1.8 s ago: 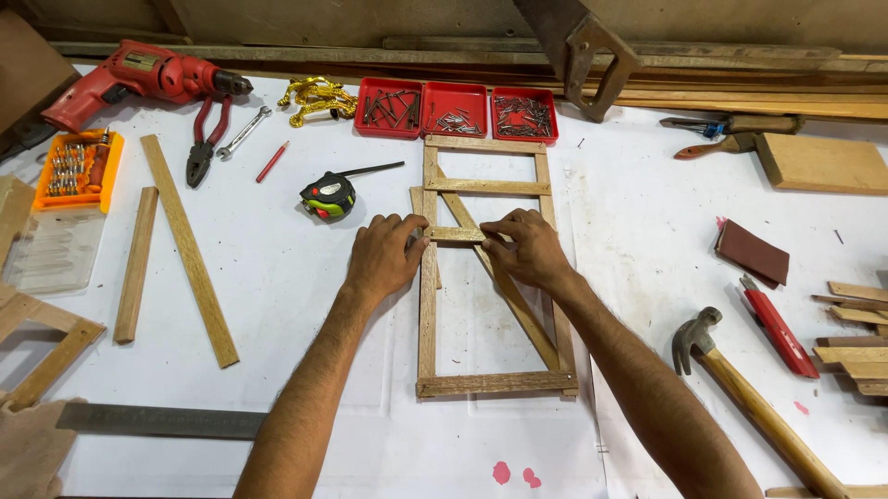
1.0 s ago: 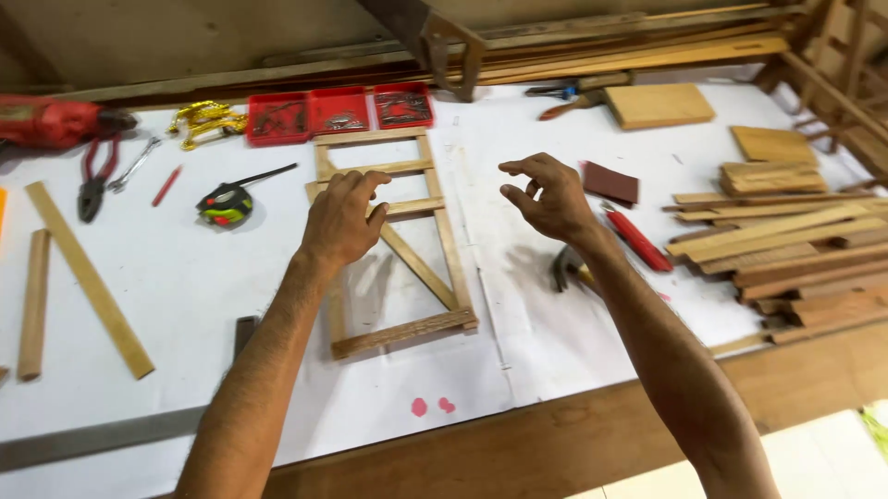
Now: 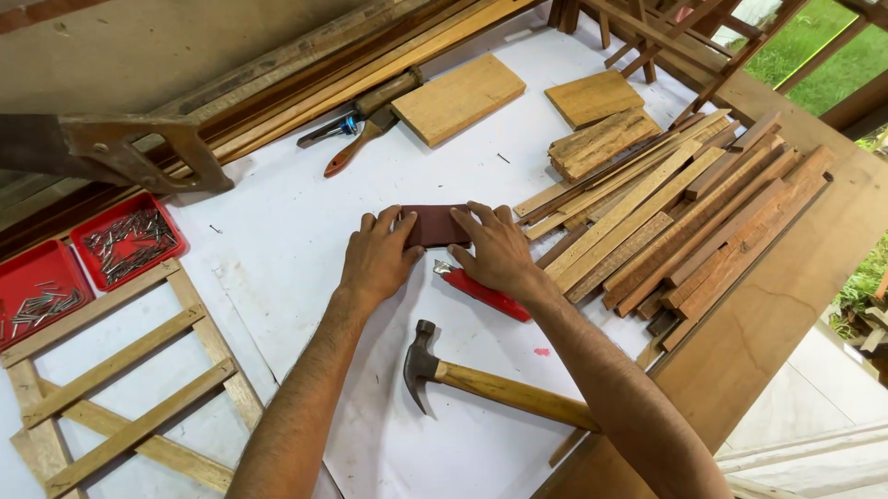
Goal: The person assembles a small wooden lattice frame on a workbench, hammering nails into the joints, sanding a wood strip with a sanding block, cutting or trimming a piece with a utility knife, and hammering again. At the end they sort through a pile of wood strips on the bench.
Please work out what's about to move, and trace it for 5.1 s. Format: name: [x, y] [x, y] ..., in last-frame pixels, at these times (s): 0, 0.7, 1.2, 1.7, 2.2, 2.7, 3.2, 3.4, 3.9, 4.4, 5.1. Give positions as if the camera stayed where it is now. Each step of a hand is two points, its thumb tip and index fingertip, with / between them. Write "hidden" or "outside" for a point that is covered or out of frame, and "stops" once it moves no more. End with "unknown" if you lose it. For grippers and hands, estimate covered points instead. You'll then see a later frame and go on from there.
folded maroon sandpaper with printed backing: [434, 226] [416, 262] [287, 438] outside outside outside [233, 456] [229, 440] [216, 423] [241, 475] [235, 421]
left hand: [420, 253]/[410, 217] [383, 244]/[374, 244] [164, 453]/[191, 440] outside outside outside outside/[237, 479] [228, 482]/[235, 457] [214, 468]/[225, 442] outside/[239, 487] [217, 469]/[233, 428]
right hand: [453, 252]/[456, 212] [445, 254]/[433, 260] [298, 396]/[295, 400] [117, 461]/[132, 494] [62, 497]/outside outside/[93, 493] [284, 473]/[236, 469] [287, 453]/[228, 452] [271, 429]/[225, 429] [289, 485]/[235, 490] [273, 442]/[223, 429]

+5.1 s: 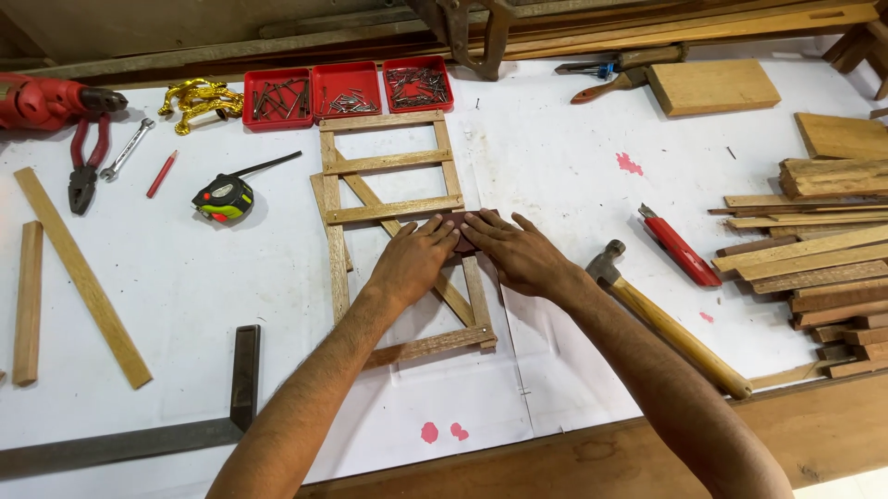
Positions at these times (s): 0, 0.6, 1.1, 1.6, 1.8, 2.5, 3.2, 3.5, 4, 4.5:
folded maroon sandpaper with printed backing: [462, 229] [464, 270] [459, 222] [468, 266] [466, 262] [468, 227] [469, 245] [463, 262] [499, 255] [701, 243]
left hand: [434, 255]/[455, 234] [442, 296]/[457, 269] [440, 261]/[454, 230] [441, 300]/[460, 265] [446, 306]/[461, 261] [449, 245]/[459, 224] [395, 167]/[454, 212] [420, 183]/[463, 227] [429, 176]/[465, 212] [685, 188]/[657, 210]
right hand: [490, 253]/[464, 224] [507, 290]/[469, 265] [492, 247]/[464, 221] [516, 285]/[472, 263] [511, 280]/[470, 257] [499, 239]/[472, 227] [507, 174]/[478, 230] [460, 197]/[433, 238] [552, 182]/[527, 246] [742, 222]/[721, 252]

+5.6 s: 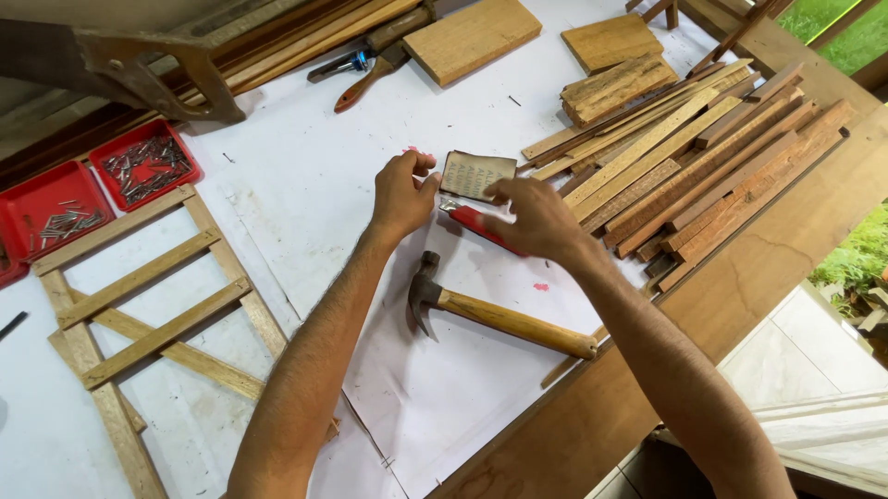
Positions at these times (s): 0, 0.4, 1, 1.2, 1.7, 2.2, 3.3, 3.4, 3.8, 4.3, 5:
red utility knife: [480, 225] [448, 221] [151, 422] [41, 470] outside [36, 423] [273, 299] [273, 304] [285, 317] [283, 309] [275, 308]
left hand: [437, 174]/[431, 165] [362, 209]/[359, 197] [11, 472]/[60, 350] outside outside outside [203, 328]/[203, 319] [205, 328]/[205, 322] [193, 350]/[201, 314] [211, 342]/[205, 324] [233, 378]/[210, 343]
right hand: [482, 224]/[488, 198] [442, 241]/[444, 208] [133, 404]/[128, 421] outside/[32, 478] outside outside/[57, 411] [240, 323]/[236, 307] [240, 327]/[235, 312] [254, 342]/[249, 326] [249, 333]/[246, 318] [239, 331]/[236, 315]

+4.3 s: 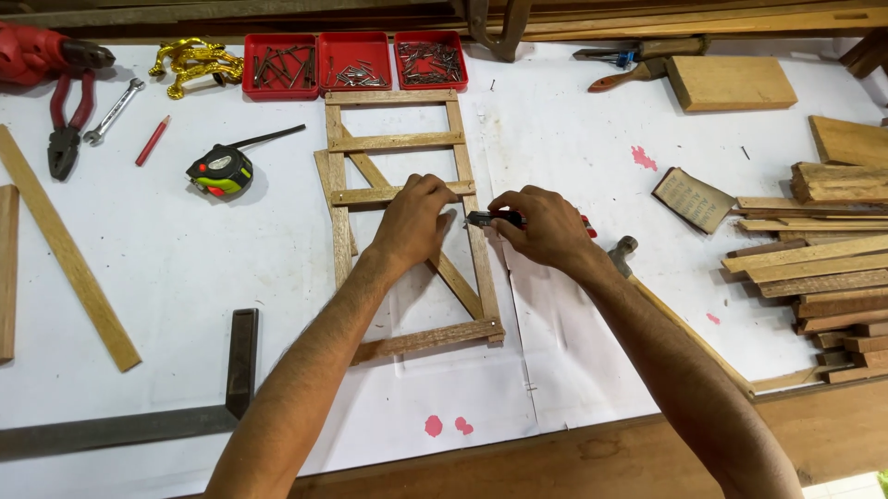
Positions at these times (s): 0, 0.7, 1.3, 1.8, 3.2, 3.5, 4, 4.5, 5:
red utility knife: [522, 220] [515, 217] [515, 233] [512, 206] [509, 198] [511, 204] [518, 235] [514, 219] [508, 199]
left hand: [450, 217]/[453, 202] [459, 251]/[454, 217] [453, 259]/[454, 237] [450, 237]/[451, 210] [445, 228]/[451, 204] [448, 227]/[452, 215] [451, 259]/[455, 246] [448, 244]/[452, 233] [445, 226]/[449, 209]
right hand: [495, 224]/[495, 212] [489, 219]/[488, 206] [489, 236]/[490, 223] [485, 208]/[486, 198] [481, 202]/[482, 190] [482, 210]/[485, 198] [487, 243]/[493, 229] [483, 226]/[489, 215] [480, 205]/[485, 194]

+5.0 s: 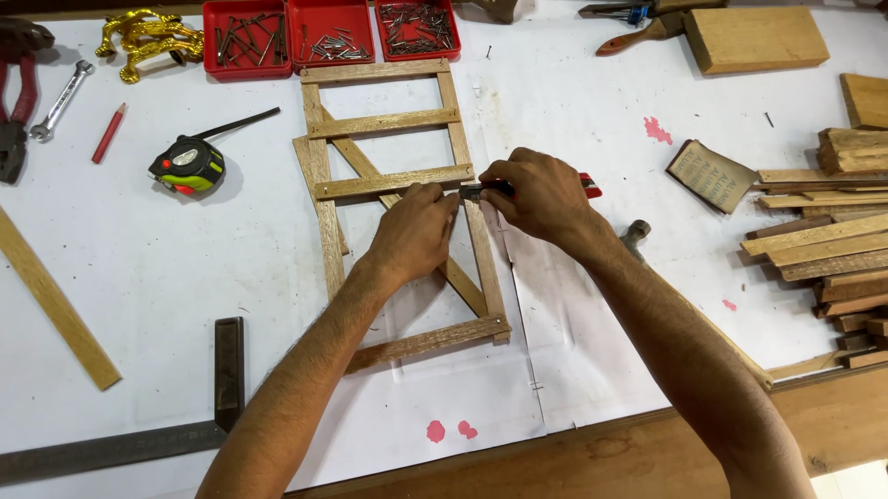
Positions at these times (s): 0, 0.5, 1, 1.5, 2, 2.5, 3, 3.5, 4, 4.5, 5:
red utility knife: [518, 189] [527, 224] [527, 217] [501, 203] [436, 192] [196, 266] [171, 268] [178, 270] [170, 261] stops
long flat light wood strip: [40, 277] [40, 277] [40, 277] [40, 277] [40, 277] [40, 277] [40, 277] [40, 277] [40, 277] [40, 277] outside
left hand: [449, 221]/[453, 201] [459, 266]/[458, 252] [480, 200]/[485, 144] [480, 220]/[495, 185] [397, 232]/[402, 196] [55, 301]/[59, 271] [95, 295]/[88, 267] [106, 310]/[86, 287] [125, 337]/[96, 308] [27, 338]/outside [40, 338]/[9, 353]
right hand: [486, 196]/[492, 183] [497, 244]/[502, 229] [536, 227]/[522, 190] [502, 258]/[505, 226] [423, 246]/[452, 229] [124, 325]/[129, 283] [96, 290]/[131, 268] [111, 299]/[126, 266] [152, 309]/[146, 267] [59, 319]/[71, 289] [54, 319]/[64, 286]

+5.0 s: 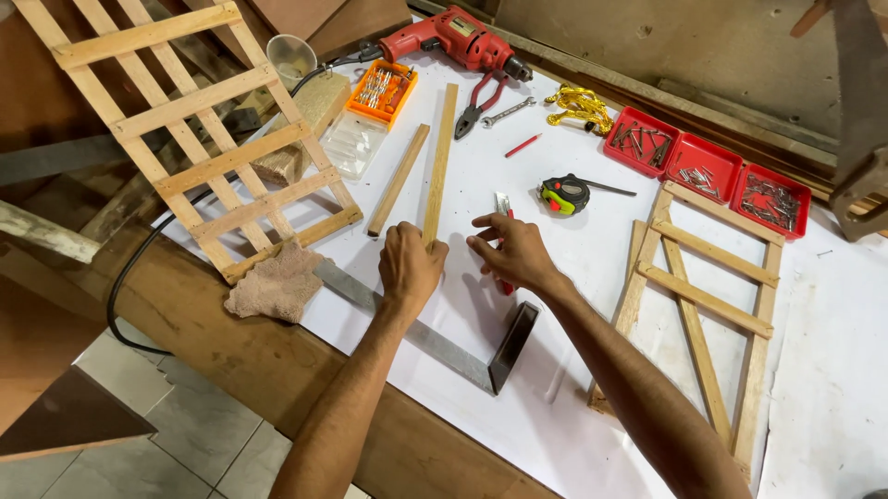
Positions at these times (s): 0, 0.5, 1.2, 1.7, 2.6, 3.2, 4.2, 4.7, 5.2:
long flat light wood strip: [438, 173] [650, 137] [766, 352] [681, 337] [678, 351] [709, 335] outside outside outside
left hand: [438, 243]/[417, 239] [583, 266]/[565, 249] [686, 352]/[693, 334] [654, 324]/[659, 307] [692, 350]/[688, 342] [721, 338]/[733, 328] outside outside outside
right hand: [470, 241]/[476, 226] [617, 253]/[620, 221] [812, 404]/[824, 380] [753, 389]/[759, 365] [761, 386]/[754, 367] [812, 402]/[809, 374] outside outside outside

